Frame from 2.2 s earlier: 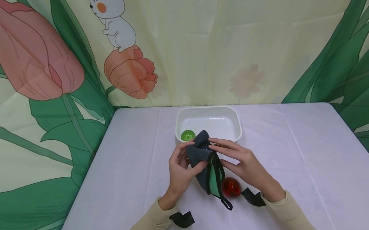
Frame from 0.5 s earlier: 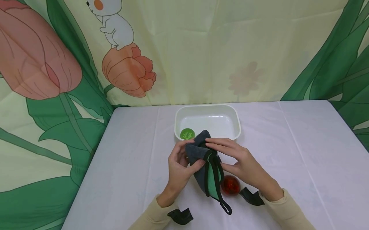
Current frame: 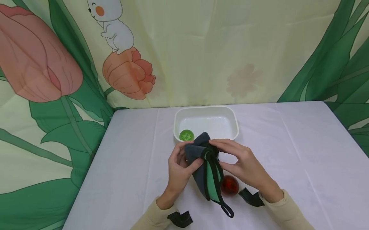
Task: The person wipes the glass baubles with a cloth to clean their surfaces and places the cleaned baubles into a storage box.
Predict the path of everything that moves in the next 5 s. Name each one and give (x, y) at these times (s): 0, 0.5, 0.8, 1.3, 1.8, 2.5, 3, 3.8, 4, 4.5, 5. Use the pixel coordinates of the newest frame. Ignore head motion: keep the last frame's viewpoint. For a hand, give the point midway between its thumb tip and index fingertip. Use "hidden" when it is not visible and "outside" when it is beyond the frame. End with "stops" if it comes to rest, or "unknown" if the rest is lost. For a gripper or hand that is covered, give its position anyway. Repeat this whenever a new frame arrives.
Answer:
grey and green cleaning cloth: (204, 166) (202, 168) (201, 167) (197, 167) (193, 169) stops
blue glass bauble: (210, 149) (212, 152) (213, 148) (214, 138) (211, 128) (209, 128) (209, 131) stops
left hand: (200, 151) (196, 152) (195, 152) (191, 154) (187, 157) (184, 158) (184, 158) (186, 160) stops
right hand: (215, 155) (215, 153) (217, 150) (218, 140) (215, 130) (211, 130) (210, 131) (211, 131) (214, 134) (220, 148) (226, 166)

